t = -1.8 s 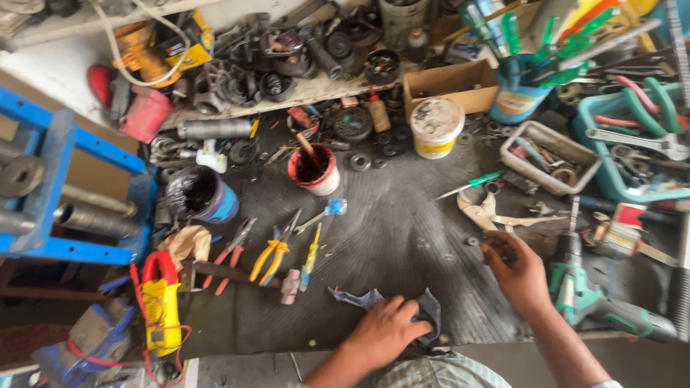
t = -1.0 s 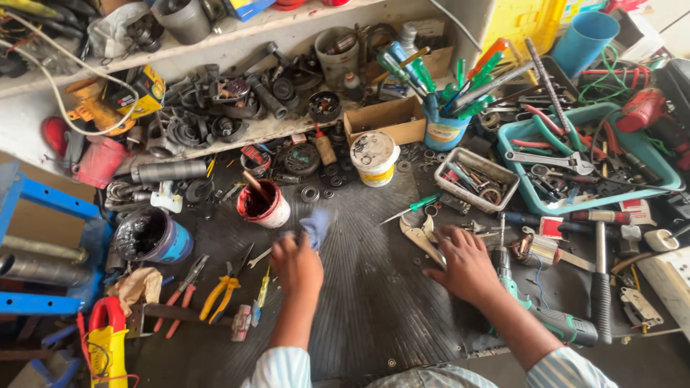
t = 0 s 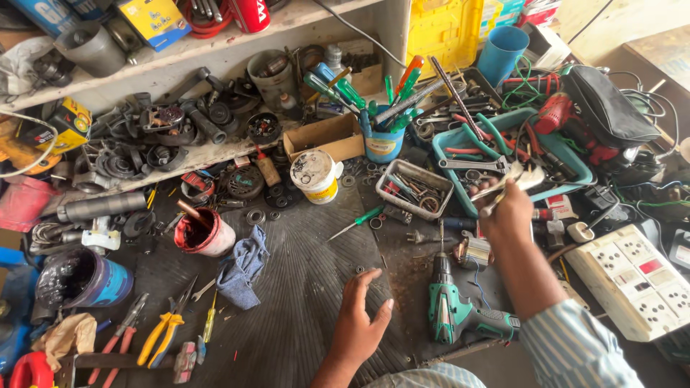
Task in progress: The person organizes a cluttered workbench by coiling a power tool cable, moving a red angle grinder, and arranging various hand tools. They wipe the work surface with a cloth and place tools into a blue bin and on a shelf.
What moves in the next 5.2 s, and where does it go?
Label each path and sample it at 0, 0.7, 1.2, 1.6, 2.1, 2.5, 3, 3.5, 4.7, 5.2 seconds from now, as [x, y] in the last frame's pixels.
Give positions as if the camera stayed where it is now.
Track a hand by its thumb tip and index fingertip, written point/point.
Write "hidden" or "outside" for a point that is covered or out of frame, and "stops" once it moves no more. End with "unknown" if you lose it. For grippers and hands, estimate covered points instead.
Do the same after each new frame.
teal plastic tool bin: [511, 160] [511, 160] [511, 160] [511, 160] [493, 163] [485, 170] [488, 173] [494, 176] stops
silver adjustable wrench: [475, 165] [475, 165] [475, 165] [475, 165] [475, 165] [473, 157] [497, 166] [525, 157] stops
green-handled pliers: [487, 136] [487, 136] [487, 136] [487, 136] [487, 136] [487, 136] [487, 136] [485, 146] [500, 131] [550, 88]
pink-red handled pliers: [467, 137] [467, 137] [467, 137] [467, 137] [467, 137] [467, 137] [467, 137] hidden hidden [529, 120]
black power cable: hidden hidden hidden hidden hidden [584, 114] [598, 98] stops
left hand: [390, 304]/[376, 271] [345, 294]/[343, 278] [343, 298]/[343, 284] [436, 300]/[443, 286] [480, 210]/[488, 183] [486, 206]/[484, 187] [465, 183]/[468, 175] [461, 155]/[476, 131] [464, 143]/[461, 141] [468, 158]/[469, 146]
right hand: [509, 180]/[500, 177] [507, 153]/[518, 147] [569, 134]/[564, 126] [516, 220]/[504, 175] [503, 220]/[497, 182] [530, 201]/[542, 177] [498, 152]/[508, 127] [485, 171]/[480, 143] [505, 154]/[491, 130] [536, 131]/[534, 108]

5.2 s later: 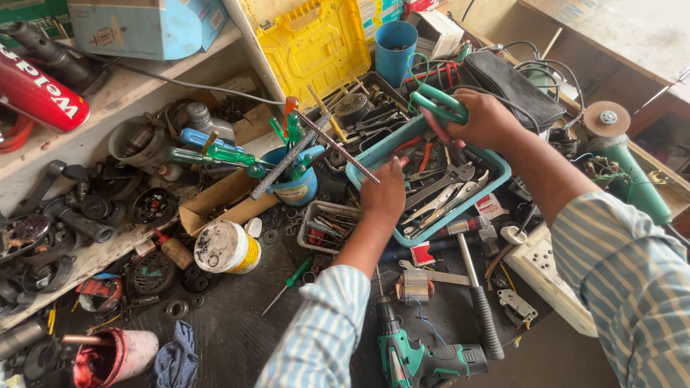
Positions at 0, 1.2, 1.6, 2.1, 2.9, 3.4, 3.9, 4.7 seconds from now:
blue cloth rag: [175, 358] [175, 358] [175, 358] [173, 383] outside outside outside outside
teal plastic tool bin: [428, 178] [415, 165] stops
green-handled pliers: [440, 105] [425, 135] [383, 188] stops
pink-red handled pliers: [437, 127] [395, 163] [380, 175] stops
red and white cup with brush: [115, 357] [115, 357] [115, 357] [115, 357] [115, 357] [104, 331] [51, 329] [51, 329]
left hand: [395, 169]/[393, 155] [402, 158]/[377, 150] [404, 261]/[398, 240] [253, 361]/[229, 347] [246, 377]/[236, 378] [156, 300]/[72, 330] [134, 312]/[77, 327] outside
right hand: [449, 131]/[441, 107] [429, 161]/[421, 133] [412, 172]/[385, 159] [387, 218]/[385, 215] [277, 326]/[292, 321] [252, 374]/[255, 322] [257, 374]/[259, 334] [259, 360]/[258, 334]

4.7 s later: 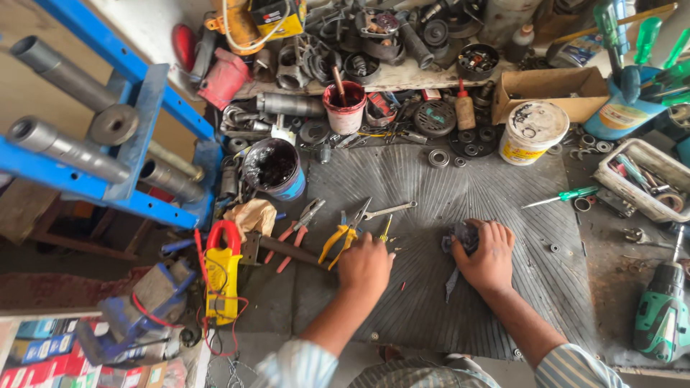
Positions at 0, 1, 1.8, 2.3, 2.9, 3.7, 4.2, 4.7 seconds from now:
blue cloth rag: [460, 242] [478, 244] [478, 244] [478, 244] [480, 240] [466, 264] [478, 267] [555, 303]
yellow-handled long-nose pliers: [344, 235] [429, 244] [464, 262] [494, 278] [511, 284] [536, 306] [561, 313] [565, 315]
orange-red combination pliers: [295, 232] [295, 232] [376, 223] [460, 262] stops
yellow tester screwdriver: [385, 232] [443, 233] [480, 246] [504, 262] [522, 267] [554, 268] stops
short steel shaft: hidden hidden hidden [430, 221] [436, 195] stops
left hand: [394, 255]/[377, 252] [396, 229]/[380, 210] [377, 223]/[364, 213] [423, 236]/[413, 230] [466, 269]/[466, 247] [481, 272]/[472, 257] [453, 275]/[447, 256] [540, 289]/[514, 284]
right hand: [453, 239]/[468, 219] [439, 232]/[430, 230] [468, 241]/[454, 248] [490, 265]/[480, 268] [506, 272]/[511, 252] [532, 298]/[501, 282] [537, 316]/[524, 300] [535, 321]/[541, 315]

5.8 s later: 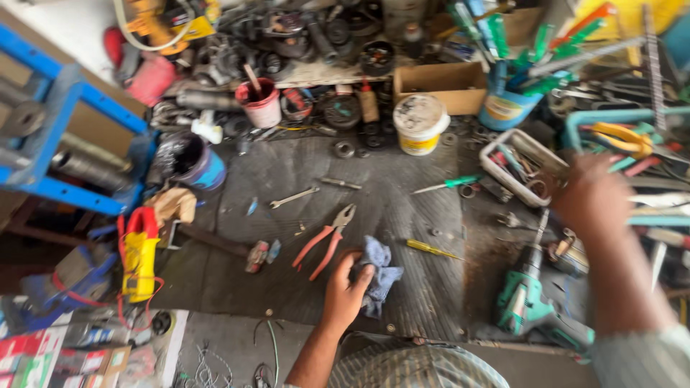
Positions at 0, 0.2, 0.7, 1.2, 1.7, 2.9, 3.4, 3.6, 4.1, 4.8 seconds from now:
blue cloth rag: [377, 274] [306, 271] [275, 283] [347, 252] [359, 320] [385, 291] [383, 287] [385, 286] [392, 283] [392, 288]
orange-red combination pliers: [328, 239] [328, 239] [315, 232] [313, 222] [291, 250] [618, 138] outside outside outside [677, 114]
black power cable: hidden hidden hidden hidden hidden hidden hidden [689, 168] outside hidden
left hand: [370, 267]/[367, 258] [280, 273]/[282, 251] [241, 274]/[262, 258] [358, 300]/[358, 265] [363, 272]/[386, 283] [362, 265]/[377, 275] [386, 276]/[381, 259] [386, 273]/[382, 257] [392, 259]/[395, 256] [392, 264]/[397, 262]
right hand: [535, 181]/[568, 166] [409, 253]/[404, 234] [334, 264]/[307, 248] [431, 207]/[407, 200] [464, 224]/[437, 236] [576, 164]/[585, 133] [621, 166]/[687, 130] [664, 185]/[686, 174] outside [656, 128]/[679, 106]

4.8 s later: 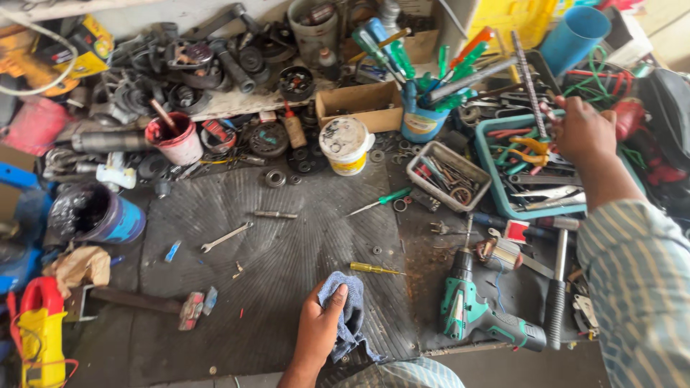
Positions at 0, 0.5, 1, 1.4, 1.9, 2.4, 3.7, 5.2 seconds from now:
blue cloth rag: [346, 313] [350, 294] [374, 297] [372, 285] [382, 298] [289, 300] [362, 287] [456, 278]
orange-red combination pliers: [561, 116] [516, 140] stops
small silver spanner: [227, 236] [227, 236] [227, 236] [227, 236] [227, 236] [227, 236] [325, 261] hidden
left hand: [343, 288]/[348, 285] [303, 283]/[347, 264] [362, 351]/[372, 283] [351, 357]/[354, 303] [338, 319]/[341, 300] [291, 320]/[287, 314] [342, 273]/[339, 274] [384, 206]/[378, 194]
right hand: [550, 125]/[563, 105] [481, 189]/[487, 159] [392, 250]/[371, 267] [379, 258]/[366, 246] [390, 292]/[377, 250] [297, 305]/[302, 286] [363, 294]/[355, 287] [458, 278]/[448, 267]

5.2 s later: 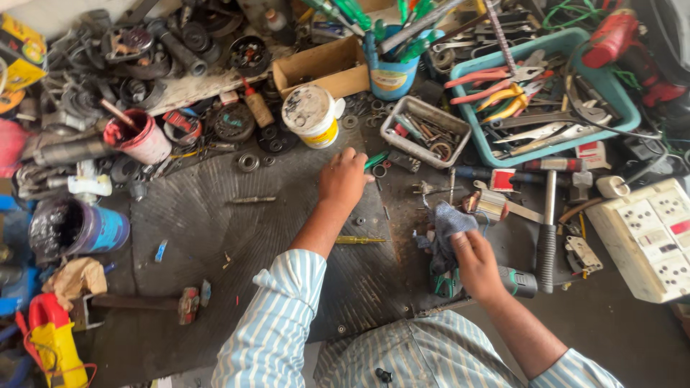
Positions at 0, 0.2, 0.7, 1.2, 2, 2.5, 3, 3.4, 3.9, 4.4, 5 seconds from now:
blue cloth rag: [451, 235] [451, 216] [420, 223] [396, 272] [406, 283] [416, 258] [334, 264] [289, 279] [294, 289] [299, 297] [311, 283]
yellow tester screwdriver: [358, 239] [358, 239] [358, 239] [358, 239] [393, 170] [414, 138] stops
green-handled screwdriver: [369, 165] [377, 172] [376, 176] [408, 114] [422, 121] stops
small metal bearing: [359, 221] [359, 221] [359, 221] [359, 221] [359, 221] [359, 221] [359, 221] [383, 216] [382, 231] [290, 286] [286, 287]
left hand: [370, 172]/[362, 161] [380, 181]/[375, 176] [370, 171]/[372, 167] [407, 116]/[397, 119] [380, 175]/[382, 167] [399, 156]/[403, 135] [349, 273]/[338, 254] [302, 290]/[277, 264] [313, 304]/[300, 277] [311, 286]/[308, 250] [314, 283]/[311, 253]
right hand: [451, 234]/[441, 225] [453, 219]/[441, 210] [425, 223]/[419, 230] [421, 283]/[414, 263] [421, 301]/[420, 282] [426, 271]/[424, 253] [368, 264]/[364, 248] [394, 214]/[392, 201] [380, 226]/[382, 217] [318, 295]/[308, 275] [304, 300]/[295, 283]

